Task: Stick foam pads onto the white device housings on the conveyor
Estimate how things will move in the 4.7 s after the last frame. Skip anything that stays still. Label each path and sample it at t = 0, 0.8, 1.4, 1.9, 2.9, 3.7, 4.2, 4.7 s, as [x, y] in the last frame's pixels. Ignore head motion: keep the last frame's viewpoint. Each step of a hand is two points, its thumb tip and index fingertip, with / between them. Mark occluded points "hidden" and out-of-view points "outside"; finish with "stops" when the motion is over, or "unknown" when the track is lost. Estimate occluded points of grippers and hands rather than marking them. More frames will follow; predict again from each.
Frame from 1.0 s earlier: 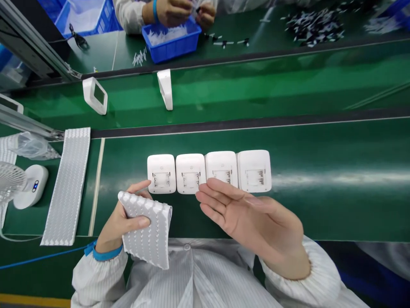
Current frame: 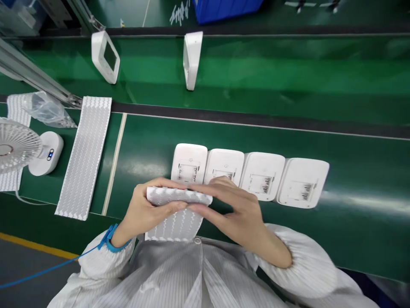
sheet of foam pads: [177, 211] [165, 190] [165, 191] [167, 190] [186, 195] [197, 198] [212, 197] [224, 201]
left hand: [187, 203]/[183, 188] [177, 175]/[176, 175] [172, 169]/[173, 167] [178, 169]/[179, 166] [192, 168]/[197, 164] [204, 171]/[208, 167] [222, 172]/[227, 170] [235, 174]/[237, 171]
right hand: [192, 209]/[194, 182] [195, 166]/[192, 168] [183, 147]/[180, 151] [193, 165]/[189, 166] [209, 157]/[211, 156] [221, 154]/[216, 156] [233, 171]/[232, 170] [250, 157]/[247, 159]

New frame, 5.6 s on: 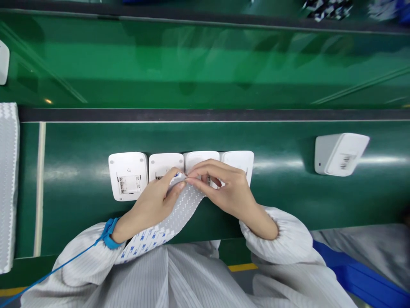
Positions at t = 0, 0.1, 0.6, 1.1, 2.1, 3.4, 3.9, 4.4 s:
sheet of foam pads: [174, 214] [174, 213] [176, 213] [191, 215] [204, 212] [204, 212] [182, 218] [162, 224]
left hand: [184, 183]/[185, 184] [184, 181]/[183, 185] [183, 183]/[182, 182] [204, 184]/[203, 184] [217, 178]/[215, 180] [217, 177]/[213, 177] unknown
right hand: [188, 178]/[188, 178] [191, 171]/[192, 173] [195, 159]/[193, 162] [211, 173]/[211, 175] [224, 175]/[224, 176] [229, 173]/[228, 173] [260, 157]/[255, 160] [261, 156]/[257, 159]

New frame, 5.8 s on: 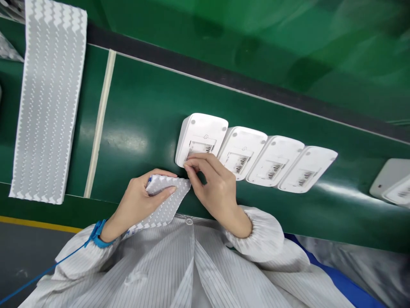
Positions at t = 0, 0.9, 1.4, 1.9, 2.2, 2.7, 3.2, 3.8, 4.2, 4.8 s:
sheet of foam pads: [161, 204] [173, 200] [172, 201] [164, 184] [176, 192] [185, 199] [182, 208] [190, 207] [197, 210] [197, 206]
white device housing: [202, 141] [202, 141] [202, 141] [201, 105] outside outside stops
left hand: [176, 187]/[176, 179] [188, 183]/[185, 170] [185, 185]/[176, 150] [188, 158]/[177, 128] [205, 163]/[200, 150] [207, 174]/[209, 168] [198, 184]/[200, 178] [210, 182]/[209, 178] [219, 186]/[221, 182] [216, 183]/[218, 173]
right hand: [191, 165]/[184, 166] [212, 169]/[208, 170] [216, 159]/[228, 158] [202, 108]/[199, 66] outside [222, 175]/[221, 175] [227, 171]/[222, 172] [228, 182]/[227, 182] [235, 188]/[234, 188] [249, 176]/[242, 175]

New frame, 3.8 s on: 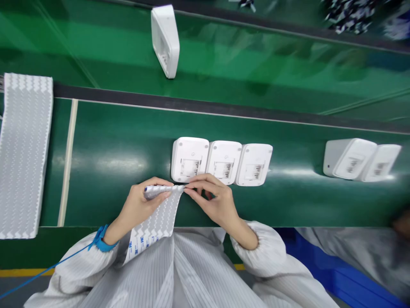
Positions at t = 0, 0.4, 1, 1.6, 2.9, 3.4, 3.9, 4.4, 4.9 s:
sheet of foam pads: [156, 218] [162, 219] [164, 216] [161, 211] [183, 216] [183, 213] [183, 213] [193, 212] [197, 209]
white device housing: [190, 159] [190, 159] [190, 159] [187, 152] [242, 52] stops
left hand: [171, 192]/[172, 188] [180, 193]/[182, 190] [180, 191]/[182, 182] [180, 184]/[167, 151] [200, 191]/[203, 188] [202, 190]/[202, 185] [205, 190]/[205, 185] [211, 191]/[214, 181] [214, 191]/[211, 166]
right hand: [187, 189]/[186, 189] [196, 193]/[194, 193] [204, 180]/[199, 181] [190, 158]/[198, 132] [221, 196]/[221, 186] [220, 178]/[217, 178] [221, 181]/[221, 181] [237, 180]/[234, 181] [236, 174]/[244, 173]

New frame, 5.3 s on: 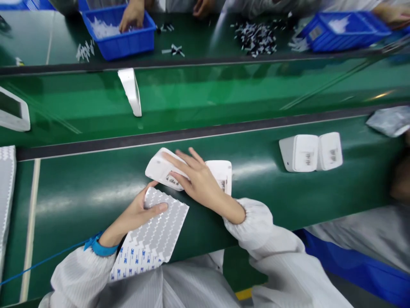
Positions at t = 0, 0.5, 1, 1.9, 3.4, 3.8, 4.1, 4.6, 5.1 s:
sheet of foam pads: [154, 233] [157, 233] [156, 242] [155, 242] [165, 243] [162, 234] [170, 224] [174, 214] [177, 205]
white device housing: [167, 169] [203, 85] outside stops
white device housing: [219, 176] [219, 176] [189, 181] [175, 182] [175, 182] [183, 163] [238, 77] [249, 70] [249, 70]
white device housing: [299, 153] [299, 153] [299, 153] [299, 153] [299, 153] [299, 153] [299, 153] [299, 153] [282, 152]
white device housing: [331, 151] [331, 151] [331, 151] [331, 151] [331, 151] [331, 151] [331, 151] [324, 145] [312, 149]
white device housing: hidden hidden hidden hidden [348, 137] [348, 137] [348, 137] [347, 126] [334, 127]
left hand: [169, 203]/[164, 180] [171, 202]/[170, 200] [167, 214]/[168, 210] [163, 217]/[165, 213] [170, 216]/[166, 190] [174, 199]/[170, 176] [174, 195]/[166, 173] unknown
right hand: [173, 169]/[166, 151] [201, 96]/[212, 76] [186, 189]/[196, 169] [175, 203]/[172, 206] [198, 188]/[203, 181] [187, 159]/[182, 141] [224, 83]/[228, 67] [335, 121]/[353, 118] [306, 132]/[317, 126]

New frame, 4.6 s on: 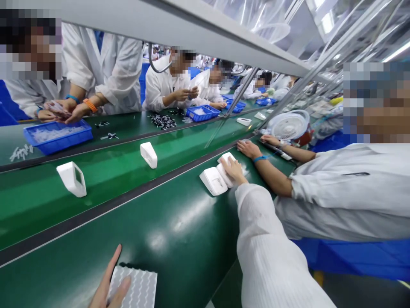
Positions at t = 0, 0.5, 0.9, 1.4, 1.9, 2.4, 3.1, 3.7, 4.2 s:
sheet of foam pads: [130, 305] [134, 288] outside outside outside outside outside outside outside
white device housing: [213, 181] [207, 187] [155, 247] outside [84, 297] stops
white device housing: [226, 175] [221, 179] [174, 222] [115, 292] [113, 274] stops
white device housing: [229, 161] [223, 164] [186, 196] [142, 242] [144, 239] [155, 247] stops
right hand: [223, 159]/[230, 156] [214, 169]/[217, 164] [169, 217]/[179, 197] [125, 281]/[120, 253] [134, 245]/[140, 213] [140, 273]/[151, 228] outside [62, 296]/[64, 300] [64, 294]/[63, 301]

